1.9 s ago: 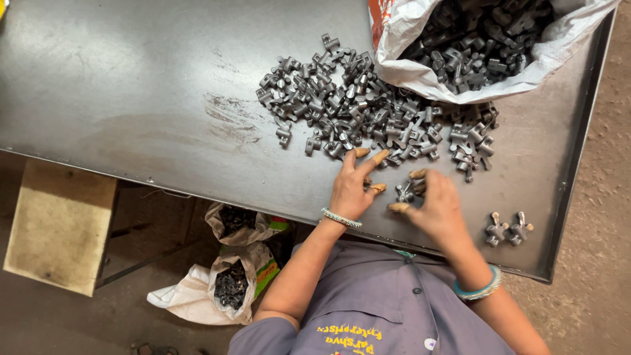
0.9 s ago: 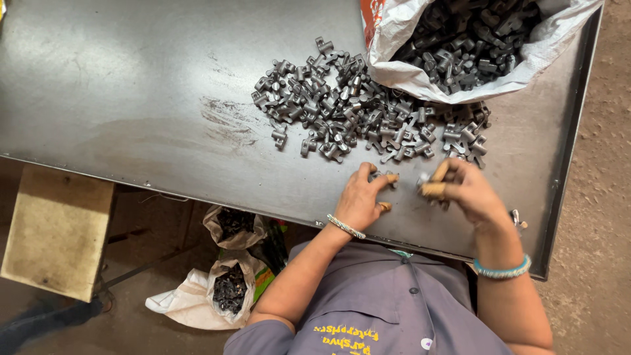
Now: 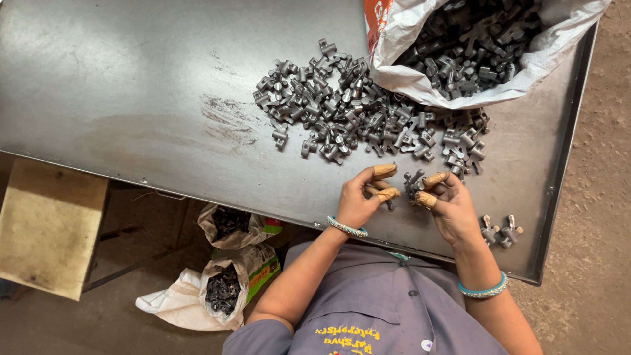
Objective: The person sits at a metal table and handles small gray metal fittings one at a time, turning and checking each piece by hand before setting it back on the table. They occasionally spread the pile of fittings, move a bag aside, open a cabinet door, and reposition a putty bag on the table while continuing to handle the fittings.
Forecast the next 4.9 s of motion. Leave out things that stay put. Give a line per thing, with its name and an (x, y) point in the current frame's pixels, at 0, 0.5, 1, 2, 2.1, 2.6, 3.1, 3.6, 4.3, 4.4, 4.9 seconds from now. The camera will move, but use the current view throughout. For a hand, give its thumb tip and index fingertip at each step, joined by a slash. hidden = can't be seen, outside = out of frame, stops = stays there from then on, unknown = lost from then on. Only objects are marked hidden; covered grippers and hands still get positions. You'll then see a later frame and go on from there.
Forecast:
handful of gray metal fittings: (417, 186) (414, 200) (383, 196) (424, 173) (453, 85) hidden hidden hidden hidden hidden hidden
small gray metal fitting: (373, 187) (366, 187) (349, 176) hidden hidden hidden hidden hidden hidden hidden hidden
handful of gray metal fittings: hidden hidden hidden hidden hidden (393, 180) (408, 192) (424, 199) (394, 161) (395, 166) (427, 195)
left hand: (392, 192)/(391, 168) (380, 186)/(383, 178) (354, 170)/(357, 158) (359, 166)/(352, 142) (351, 161)/(343, 121) (350, 193)/(354, 146) (362, 206)/(363, 161) (386, 218)/(384, 176) (366, 190)/(356, 176) (367, 189)/(359, 174) (388, 187)/(392, 173)
right hand: (422, 195)/(430, 182) (418, 194)/(418, 180) (383, 208)/(383, 188) (426, 166)/(433, 148) (419, 150)/(433, 128) (388, 188)/(394, 169) (403, 201)/(411, 184) (433, 200)/(428, 189) (374, 172)/(405, 147) (380, 174)/(407, 153) (417, 202)/(429, 183)

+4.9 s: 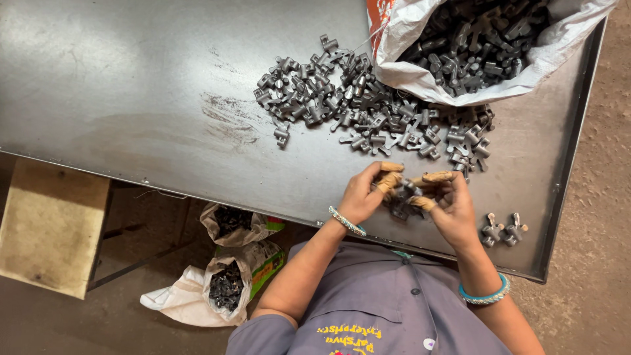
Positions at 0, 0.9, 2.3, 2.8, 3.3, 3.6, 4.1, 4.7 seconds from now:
handful of gray metal fittings: (430, 191) (415, 216) (417, 190) (431, 188) (435, 178) (437, 171) (409, 196) hidden
small bunch of gray metal fittings: (386, 183) (371, 173) (364, 183) (371, 196) (369, 201) (364, 191) (345, 178) (385, 146)
left hand: (390, 183)/(395, 169) (394, 172)/(387, 144) (355, 167)/(368, 168) (369, 167)/(386, 173) (366, 164)/(386, 178) (362, 153)/(383, 162) (342, 153)/(348, 145) (392, 141)/(383, 132)
right hand: (420, 198)/(432, 179) (420, 225)/(413, 214) (412, 201)/(424, 180) (442, 186)/(436, 179) (451, 167)/(474, 160) (423, 184)/(445, 155) (404, 223)/(411, 185) (412, 143)/(391, 137)

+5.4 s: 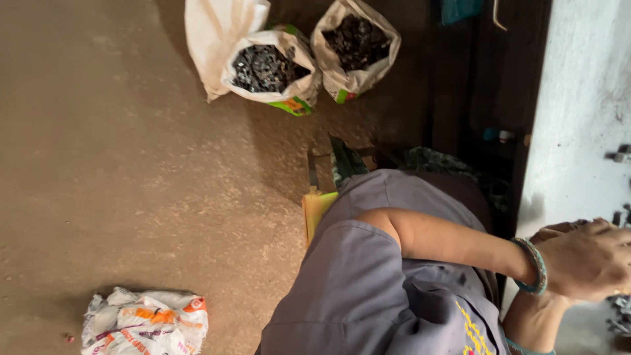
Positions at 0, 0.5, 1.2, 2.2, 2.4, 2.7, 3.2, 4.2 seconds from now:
handful of gray metal fittings: hidden hidden (555, 147) (574, 154) (590, 170) (579, 156) (558, 135) (552, 133)
left hand: (620, 279)/(622, 272) (624, 277)/outside (496, 54)/(495, 42) (418, 90)/(405, 87) (423, 92)/(414, 88) (451, 92)/(436, 98) (476, 145)/(471, 124) (465, 140)/(463, 130)
right hand: (618, 262)/(622, 237) (630, 257)/(628, 236) (534, 135)/(557, 122) (538, 150)/(569, 137) (554, 168)/(586, 158) (540, 144)/(579, 142) (529, 136)/(551, 126) (523, 127)/(546, 118)

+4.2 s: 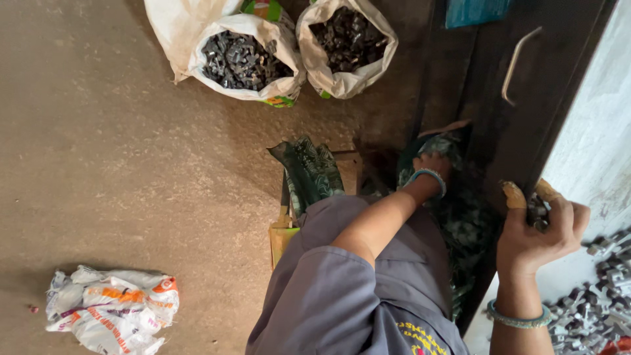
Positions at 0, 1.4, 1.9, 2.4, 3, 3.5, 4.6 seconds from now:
red and yellow putty bag: hidden (470, 38) (459, 36) (433, 67) (385, 125) hidden outside
dark cabinet door with metal handle: (532, 74) (532, 74) (551, 49) (483, 36) (509, 50) hidden hidden
handful of gray metal fittings: (537, 210) hidden hidden hidden hidden (558, 272) hidden
left hand: (450, 172)/(449, 159) (476, 96)/(440, 78) (469, 60)/(455, 39) (476, 71)/(477, 69) (347, 50)/(363, 33) unknown

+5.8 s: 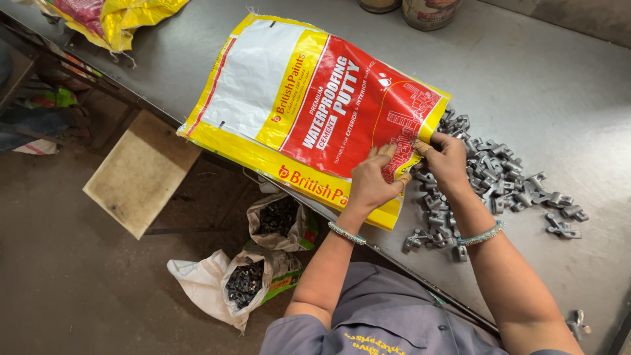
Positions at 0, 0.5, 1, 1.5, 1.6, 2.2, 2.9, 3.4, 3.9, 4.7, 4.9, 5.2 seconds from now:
red and yellow putty bag: (311, 110) (314, 114) (311, 115) (310, 116) (310, 115) (310, 112) (368, 158) outside (629, 123) (366, 81) (246, 38) (153, 89)
left hand: (409, 178)/(394, 144) (391, 174)/(391, 166) (405, 182)/(391, 164) (392, 184)/(391, 168) (389, 184)/(391, 168) (379, 167)/(373, 154) (426, 236)/(464, 183) (532, 193)/(584, 140) (549, 220)/(571, 178) (320, 249)/(324, 211) (238, 243)/(229, 178) (259, 116)/(264, 98)
right hand: (417, 144)/(414, 139) (408, 166)/(409, 151) (408, 169)/(404, 159) (403, 172)/(399, 163) (403, 172)/(399, 163) (408, 181)/(423, 162) (460, 136)/(464, 130) outside (622, 200)/outside (390, 224)/(418, 208) (336, 192)/(352, 157) (393, 168)/(392, 156)

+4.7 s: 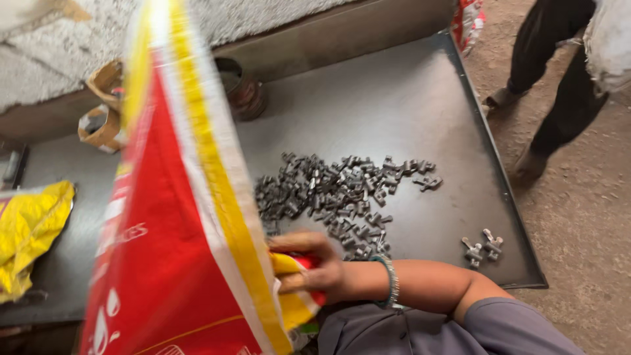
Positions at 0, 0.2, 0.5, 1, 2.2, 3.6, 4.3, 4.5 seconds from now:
red and yellow putty bag: (173, 212) (74, 240) (52, 316) (155, 219) (160, 218) stops
white woven sack of fittings: (609, 44) (609, 44) (609, 44) (609, 44) (404, 57) (382, 130) (399, 83) (400, 77)
left hand: outside/(147, 349) outside (167, 265)/(160, 249) (218, 228)/(222, 206) (333, 134)/(290, 100) (290, 114)/(330, 116) (344, 89)/(327, 69) (344, 78)/(336, 54)
right hand: (286, 286)/(284, 263) (251, 285)/(239, 251) (298, 225)/(289, 218) (328, 162)/(329, 159) (360, 134)/(367, 132) (435, 100)/(424, 95) (448, 120)/(445, 114) (442, 186)/(433, 161)

